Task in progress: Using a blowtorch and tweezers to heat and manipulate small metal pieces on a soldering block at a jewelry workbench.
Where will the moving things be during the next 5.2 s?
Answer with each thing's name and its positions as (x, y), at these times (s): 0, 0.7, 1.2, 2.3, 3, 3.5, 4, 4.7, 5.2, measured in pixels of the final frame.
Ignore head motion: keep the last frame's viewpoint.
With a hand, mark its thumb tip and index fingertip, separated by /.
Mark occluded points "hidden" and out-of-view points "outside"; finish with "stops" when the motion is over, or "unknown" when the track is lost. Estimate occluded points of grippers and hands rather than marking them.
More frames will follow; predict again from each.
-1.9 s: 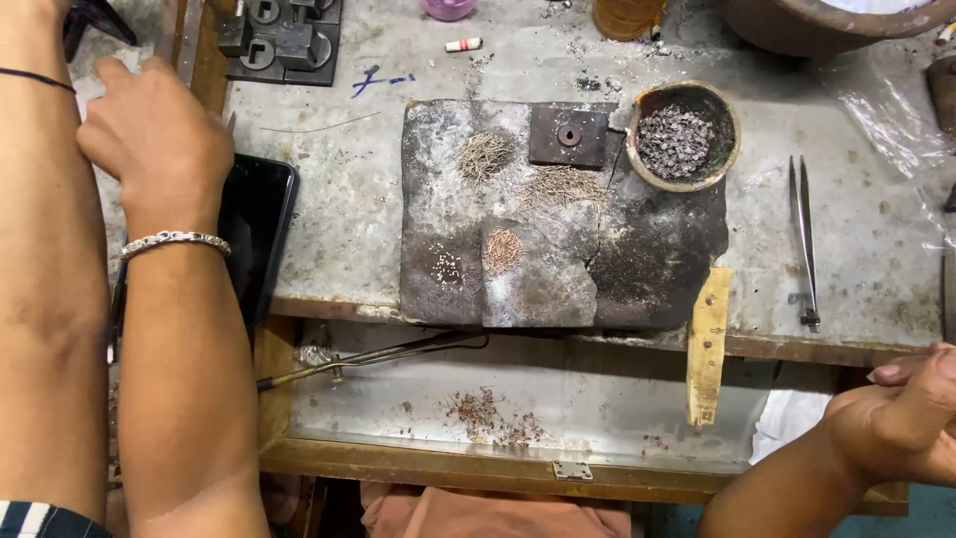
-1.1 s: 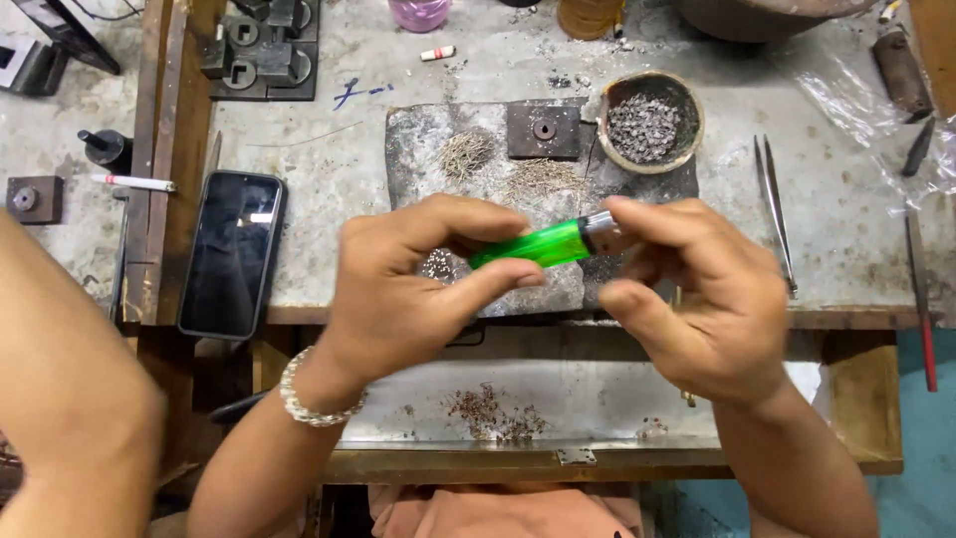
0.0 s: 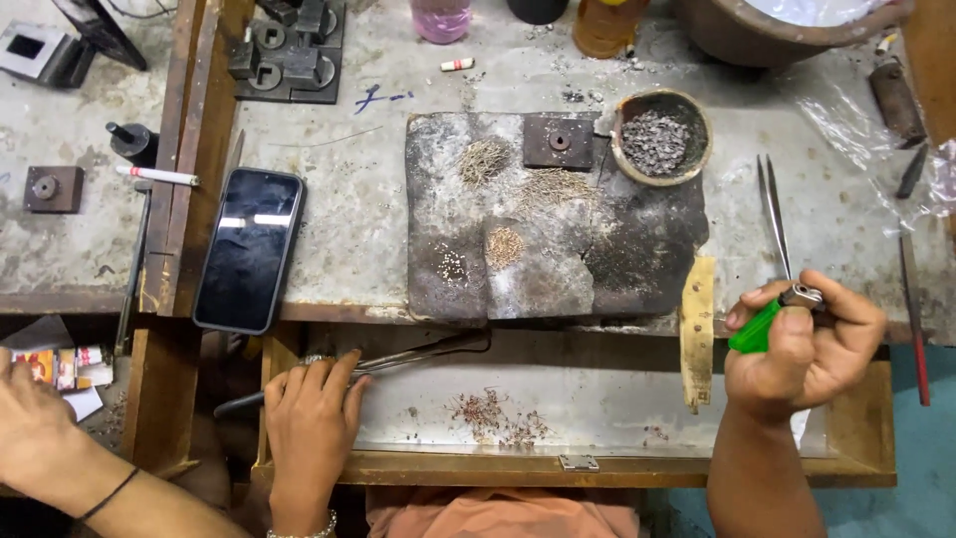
green lighter: (768, 321) (778, 315) (796, 293) (571, 310) (455, 298) (290, 115) stops
brass blowtorch: (381, 362) (415, 456) (370, 393) (407, 332) (151, 269) (116, 244) (250, 274) (283, 229) (359, 275)
steel tweezers: (775, 224) (775, 224) (775, 224) (775, 224) (775, 224) (775, 224) (775, 224) (834, 265) (817, 249)
left hand: (366, 380)/(354, 353) (370, 483)/(363, 451) (312, 435)/(302, 390) (333, 380)/(314, 349) (203, 361)/(192, 338) (174, 350)/(180, 322) (227, 367)/(237, 336) (176, 303)/(202, 294) (221, 295)/(216, 302)
right hand: (794, 309)/(810, 278) (819, 306)/(838, 282) (838, 283)/(870, 263) (548, 300)/(583, 281) (454, 319)/(434, 272) (421, 338)/(434, 277) (754, 281)/(801, 250) (895, 268)/(888, 250) (865, 294)/(867, 272)

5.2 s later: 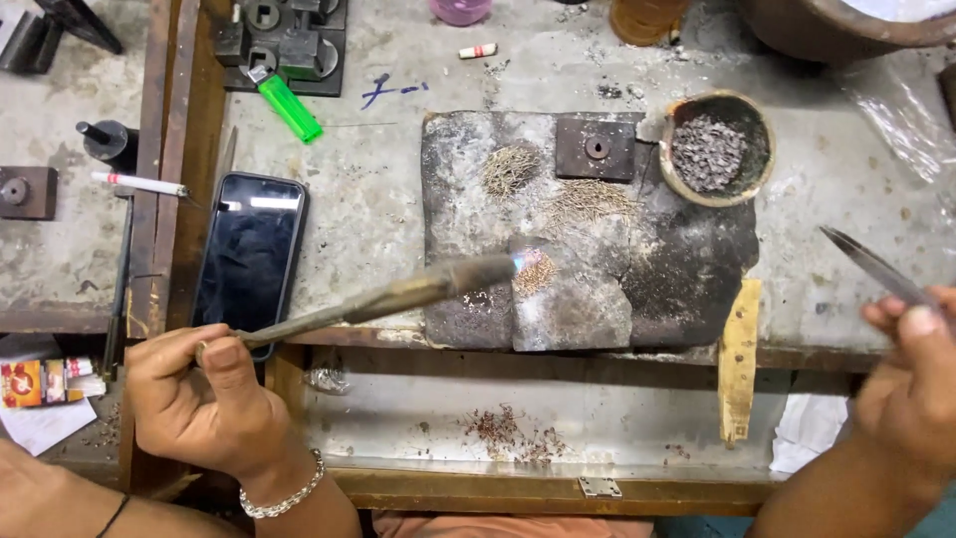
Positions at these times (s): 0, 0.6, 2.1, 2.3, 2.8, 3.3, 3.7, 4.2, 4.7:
brass blowtorch: (373, 305) (390, 280) (433, 335) (433, 340) (433, 328) (420, 328) (418, 325) (438, 333) (441, 325)
steel tweezers: (889, 276) (683, 342) (653, 354) (649, 352) (658, 357) (667, 336) (664, 339) (649, 379) (659, 358)
left hand: (217, 340)/(212, 339) (239, 276)/(235, 296) (298, 337)/(286, 324) (296, 336)/(290, 325) (302, 332)/(292, 324) (281, 338)/(268, 331) (282, 337)/(267, 330) (308, 331)/(296, 323) (311, 331)/(298, 324)
right hand: (928, 320)/(932, 294) (658, 358)/(701, 361) (646, 392)/(683, 389) (642, 391)/(680, 389) (647, 393)/(686, 386) (652, 362)/(690, 368) (656, 366)/(694, 373) (639, 409)/(668, 422) (649, 394)/(691, 400)

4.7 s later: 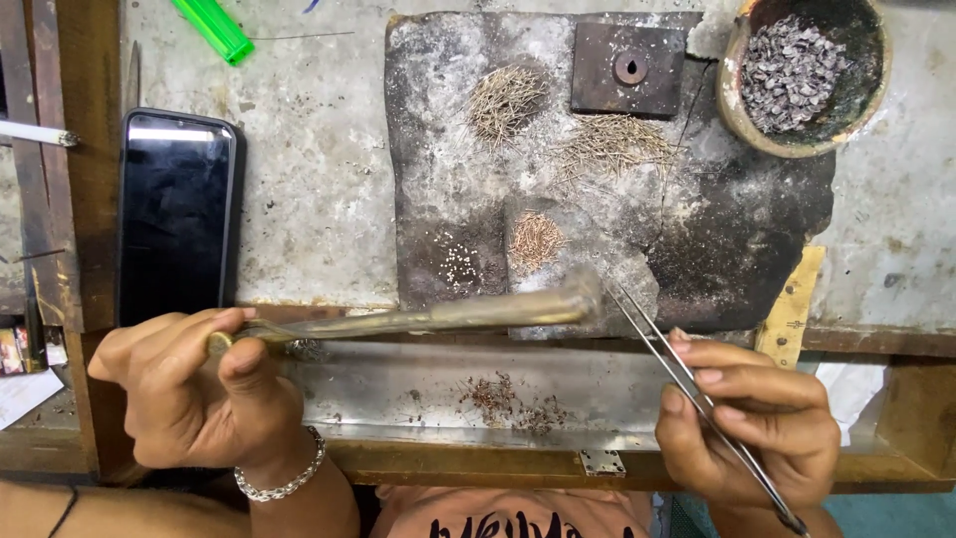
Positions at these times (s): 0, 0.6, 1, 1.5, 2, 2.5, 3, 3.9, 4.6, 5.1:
brass blowtorch: (418, 320) (409, 314) (430, 323) (434, 316) (417, 310) (451, 331) (466, 332) (464, 329) (442, 328) (407, 320)
steel tweezers: (705, 407) (696, 377) (741, 406) (740, 390) (715, 376) (699, 426) (741, 431) (746, 438) (731, 421) (740, 423)
left hand: (239, 347)/(236, 323) (230, 353)/(225, 329) (255, 343)/(249, 315) (262, 340)/(250, 316) (247, 340)/(240, 319) (287, 346)/(274, 318) (303, 346)/(283, 319) (296, 343)/(278, 321) (270, 342)/(261, 321) (233, 344)/(223, 331)
right hand: (672, 402)/(727, 421) (666, 368)/(700, 388) (700, 395)/(759, 419) (699, 379)/(765, 396) (683, 370)/(720, 390) (665, 423)/(682, 461) (691, 401)/(737, 427) (696, 418)/(747, 427) (689, 403)/(731, 426) (700, 412)/(752, 423)

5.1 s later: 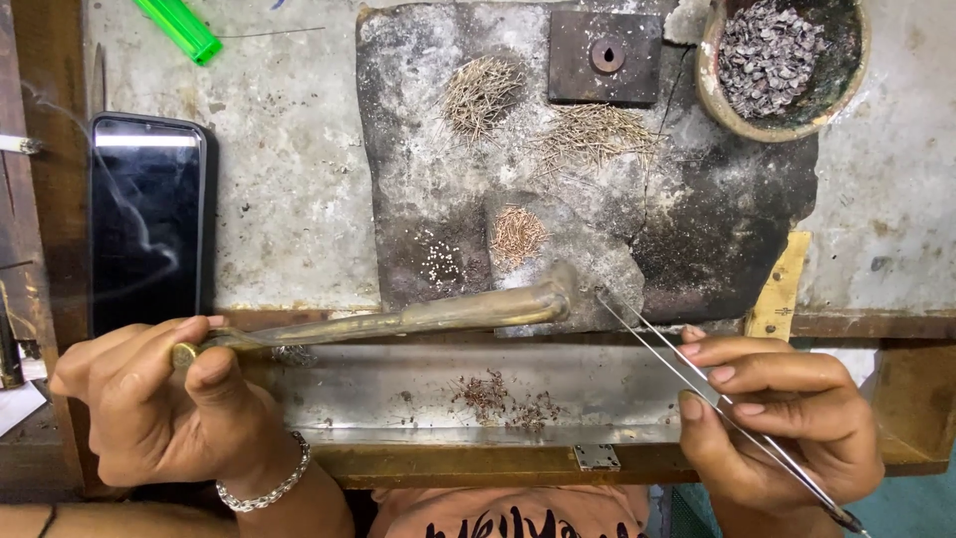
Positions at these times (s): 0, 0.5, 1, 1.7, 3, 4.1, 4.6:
brass blowtorch: (388, 321) (357, 306) (366, 310) stops
steel tweezers: (729, 412) (712, 399) (668, 389) (648, 407) (774, 381) (759, 375) (739, 366)
left hand: (203, 353)/(196, 340) (169, 358)/(159, 335) (168, 364)/(165, 341) (168, 365)/(164, 339) (191, 346)/(188, 326) (188, 353)/(179, 334) (185, 350)/(179, 334)
right hand: (688, 403)/(741, 412) (670, 397)/(734, 406) (617, 376)/(671, 378) (598, 374)/(646, 397) (769, 362)/(795, 394) (739, 357)/(774, 383) (706, 357)/(756, 377)

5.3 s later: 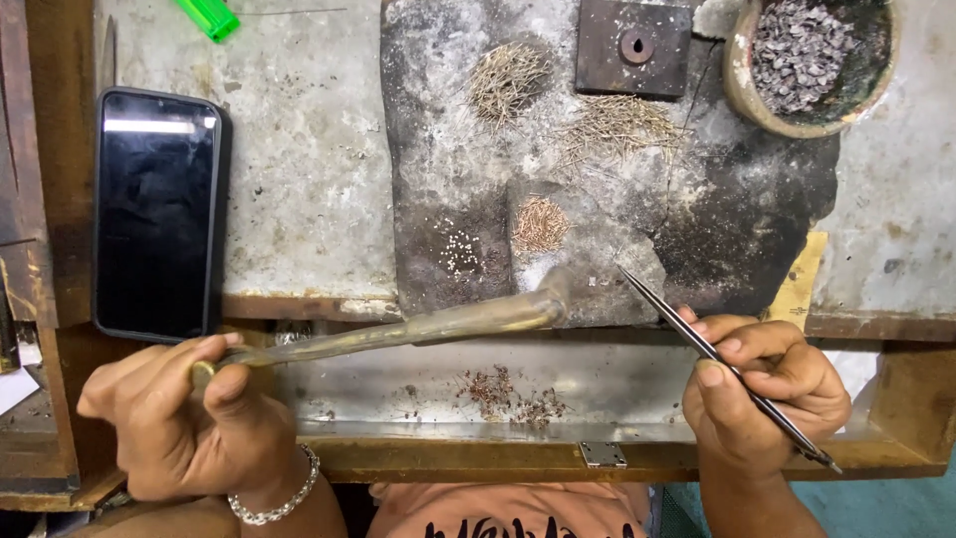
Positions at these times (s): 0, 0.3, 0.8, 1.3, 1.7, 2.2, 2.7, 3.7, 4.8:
brass blowtorch: (400, 332) (419, 331) (426, 334) (415, 334) (415, 331) (421, 332) (423, 333) (407, 335) (395, 339)
steel tweezers: (724, 368) (707, 380) (704, 387) (695, 382) (695, 384) (698, 390) (700, 390) (693, 384) (749, 370)
left hand: (231, 370)/(220, 350) (253, 352)/(246, 329) (257, 351)/(253, 327) (245, 358)/(241, 329) (248, 360)/(240, 332) (256, 356)/(250, 328) (258, 357)/(252, 329) (237, 361)/(231, 336) (233, 364)/(221, 340)
right hand: (708, 371)/(747, 390) (685, 385)/(731, 406) (685, 386)/(722, 410) (677, 387)/(719, 412) (676, 387)/(720, 412) (675, 387)/(718, 412) (674, 388)/(716, 409) (675, 389)/(717, 410) (740, 364)/(790, 381)

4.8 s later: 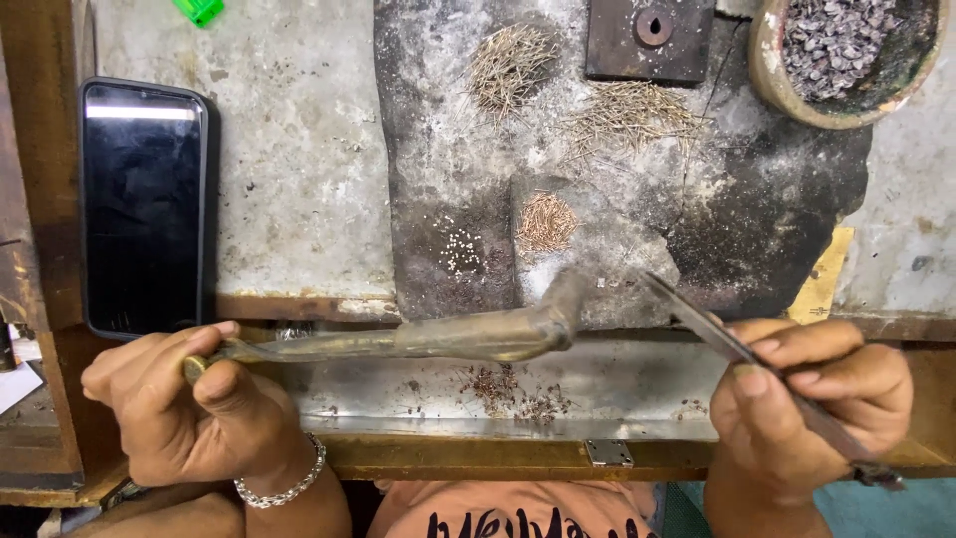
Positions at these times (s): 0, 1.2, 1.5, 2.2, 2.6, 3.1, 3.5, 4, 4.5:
brass blowtorch: (393, 342) (383, 332) (374, 327) (378, 332) (418, 337) (437, 345) stops
steel tweezers: (765, 377) (838, 259) (816, 260) (798, 277) (752, 360) (750, 377) (741, 387) stops
left hand: (221, 374)/(212, 346) (208, 376)/(199, 349) (200, 374)/(195, 346) (199, 378)/(196, 345) (251, 369)/(241, 336) (271, 363)/(265, 333) (267, 367)/(262, 332) (256, 369)/(249, 335) (266, 365)/(258, 332)
right hand: (756, 371)/(809, 388) (794, 253)/(815, 273) (777, 246)/(849, 256) (781, 296)/(841, 291) (736, 364)/(775, 380) (735, 386)/(780, 396) (722, 396)/(766, 406) (721, 397)/(762, 399) (717, 397)/(761, 393)

